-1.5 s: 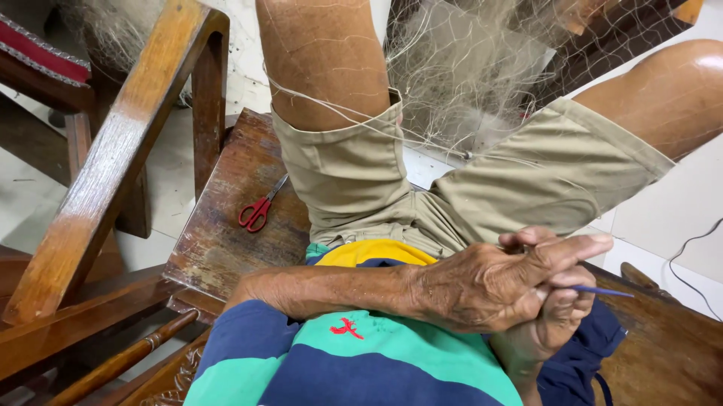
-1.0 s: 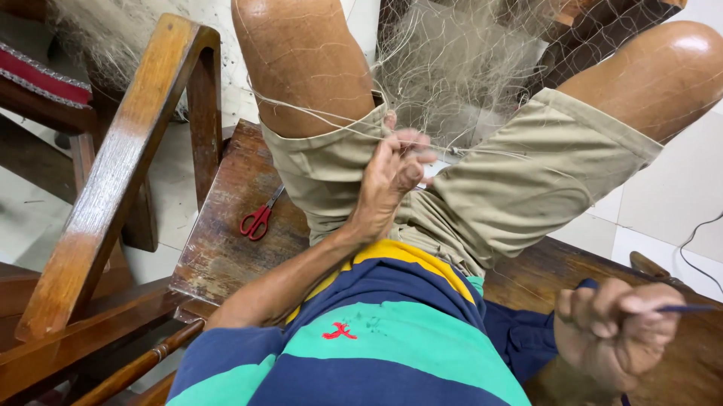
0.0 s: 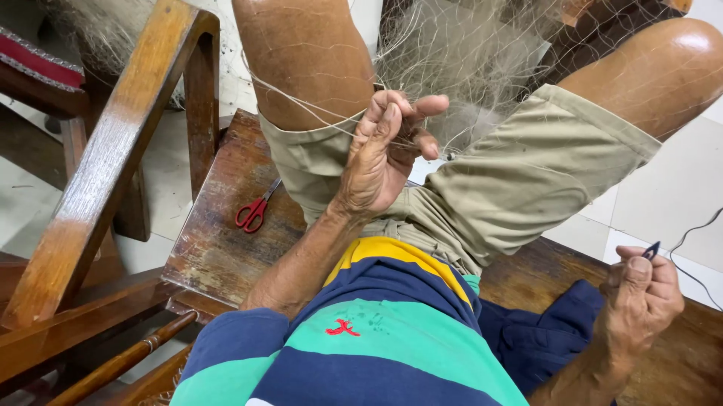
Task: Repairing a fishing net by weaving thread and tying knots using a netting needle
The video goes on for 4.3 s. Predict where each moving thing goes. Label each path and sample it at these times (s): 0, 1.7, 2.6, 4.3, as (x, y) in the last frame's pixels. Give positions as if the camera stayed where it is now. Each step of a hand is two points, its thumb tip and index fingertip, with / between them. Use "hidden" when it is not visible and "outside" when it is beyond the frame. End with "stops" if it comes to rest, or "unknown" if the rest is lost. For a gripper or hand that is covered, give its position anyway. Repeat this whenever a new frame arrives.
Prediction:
blue netting needle: (650, 254) hidden (547, 169) hidden
translucent fishing net with white edge cord: (465, 73) (464, 76) (492, 66) (469, 66)
left hand: (396, 110)/(404, 115) (401, 146)/(436, 134) (224, 108)/(275, 22) (402, 185)/(402, 157)
right hand: (645, 254)/(624, 252) (679, 30)/(670, 41) (576, 160)/(552, 160) (685, 359)/(647, 373)

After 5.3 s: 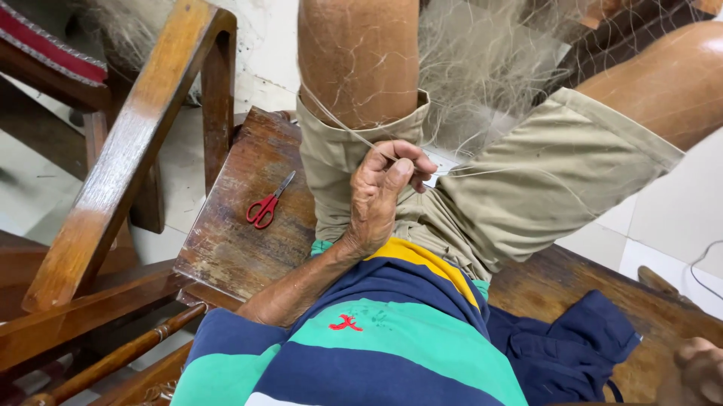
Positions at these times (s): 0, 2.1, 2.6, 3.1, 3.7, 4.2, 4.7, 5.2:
blue netting needle: hidden hidden hidden hidden (519, 304) (487, 279) (475, 278) (489, 297)
translucent fishing net with white edge cord: (491, 77) (482, 50) (490, 49) (493, 57) (486, 62) (487, 63) (485, 63) (482, 66)
left hand: (406, 163)/(416, 156) (409, 169)/(408, 163) (401, 145)/(425, 153) (407, 160)/(416, 169) (390, 166)/(377, 171) (394, 166)/(397, 156) (400, 165)/(399, 166) (400, 158)/(401, 155)

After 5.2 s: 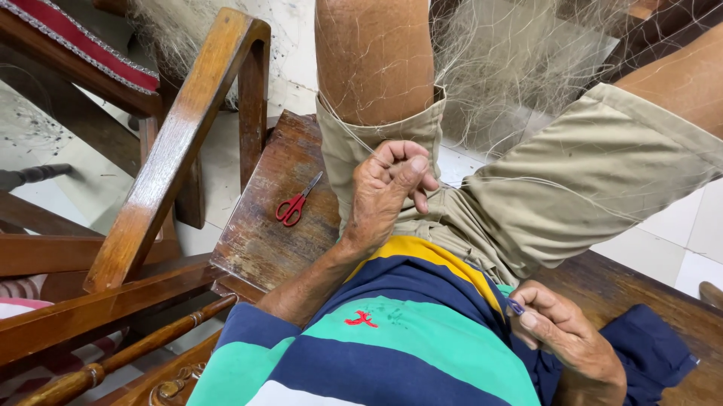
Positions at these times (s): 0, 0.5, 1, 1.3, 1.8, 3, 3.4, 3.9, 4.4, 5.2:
blue netting needle: (516, 307) (508, 299) (533, 273) (516, 247) (579, 311) (476, 205) (462, 197) (461, 194) stops
left hand: (421, 162)/(424, 158) (427, 163)/(434, 168) (417, 168)/(416, 169) (410, 171)/(411, 173) (410, 173)/(408, 170) stops
right hand: (526, 315)/(511, 315) (515, 307)/(503, 308) (535, 283)/(529, 272) (517, 256)/(515, 248) (568, 311)/(563, 289) (485, 210)/(481, 193) (471, 203)/(468, 188) (472, 200)/(467, 188) stops

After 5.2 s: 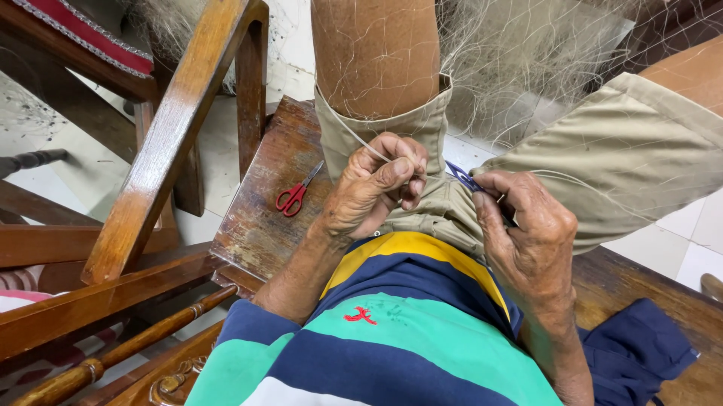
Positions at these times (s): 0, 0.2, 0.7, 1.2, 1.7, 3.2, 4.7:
blue netting needle: (471, 184) (470, 183) (452, 177) (449, 173) (442, 173) (395, 246) (423, 190)
translucent fishing net with white edge cord: (520, 62) (517, 62) (512, 59) (513, 60) (509, 59) (519, 46) (518, 50)
left hand: (408, 166)/(409, 167) (408, 166)/(409, 167) (408, 158)/(412, 158) (408, 152)/(413, 151) (414, 154)/(419, 154) (415, 153)/(419, 154) (412, 147)/(416, 150)
right hand: (483, 192)/(479, 180) (479, 190)/(476, 178) (461, 181)/(461, 170) (459, 178)/(467, 160) (443, 176)/(457, 143) (401, 242)/(390, 237) (426, 193)/(419, 188)

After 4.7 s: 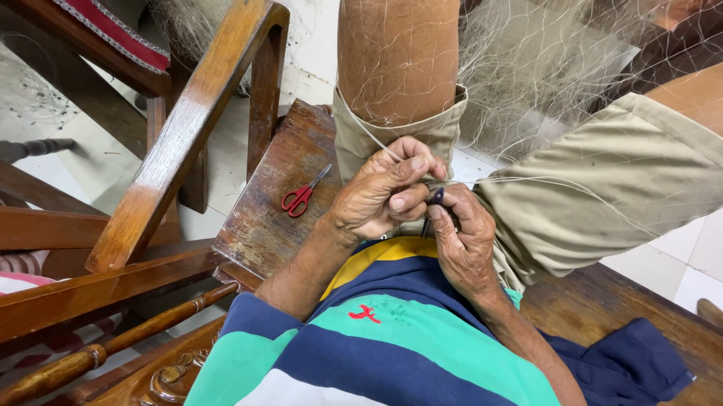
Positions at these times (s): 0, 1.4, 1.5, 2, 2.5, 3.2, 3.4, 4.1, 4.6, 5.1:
blue netting needle: (433, 201) (472, 272) (477, 281) (501, 316) (464, 305) (425, 293) (399, 279) (338, 300) (367, 329) (366, 308)
translucent fishing net with white edge cord: (533, 72) (532, 73) (533, 73) (533, 72) (533, 67) (536, 67) (532, 64) (515, 58) (511, 59) (509, 58)
left hand: (426, 159)/(429, 161) (432, 166)/(433, 168) (433, 168)/(434, 170) (438, 176)/(436, 179) (444, 171)/(452, 178) (440, 171)/(445, 175) (430, 170)/(436, 174) (411, 163)/(412, 167) (410, 156)/(412, 160) (415, 151)/(418, 155)
right hand: (436, 204)/(429, 198) (455, 264)/(460, 254) (463, 273)/(462, 262) (492, 331)/(508, 333) outside (412, 296)/(398, 287) (391, 279)/(384, 267) (341, 274)/(346, 282) (365, 307)/(368, 307) (371, 285)/(370, 293)

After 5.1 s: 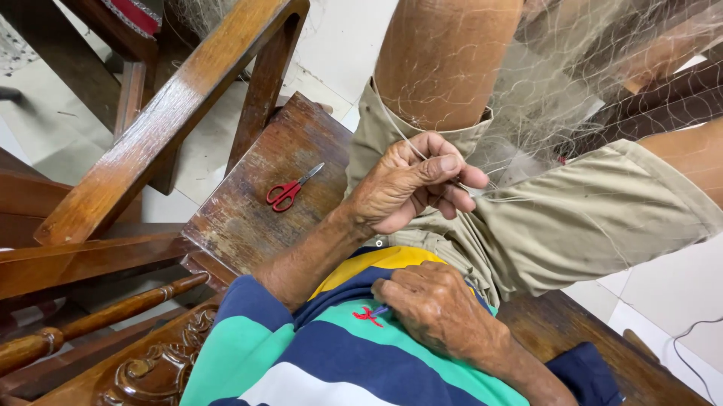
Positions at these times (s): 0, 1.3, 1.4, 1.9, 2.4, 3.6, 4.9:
blue netting needle: (380, 310) (459, 292) (474, 288) (513, 299) (566, 329) hidden (522, 101)
translucent fishing net with white edge cord: (559, 92) (557, 88) (559, 87) (572, 89) (554, 94) (533, 96) (517, 69)
left hand: (453, 163)/(452, 168) (464, 154)/(463, 160) (466, 156)/(466, 162) (467, 154)/(467, 153) (445, 150)/(450, 149) (423, 152)/(435, 142) (422, 149)/(428, 152)
right hand: (388, 288)/(384, 296) (448, 281)/(444, 280) (463, 278)/(457, 277) (498, 284)/(489, 282) (543, 315)/(559, 286) (681, 320)/(681, 315) (493, 94)/(476, 121)

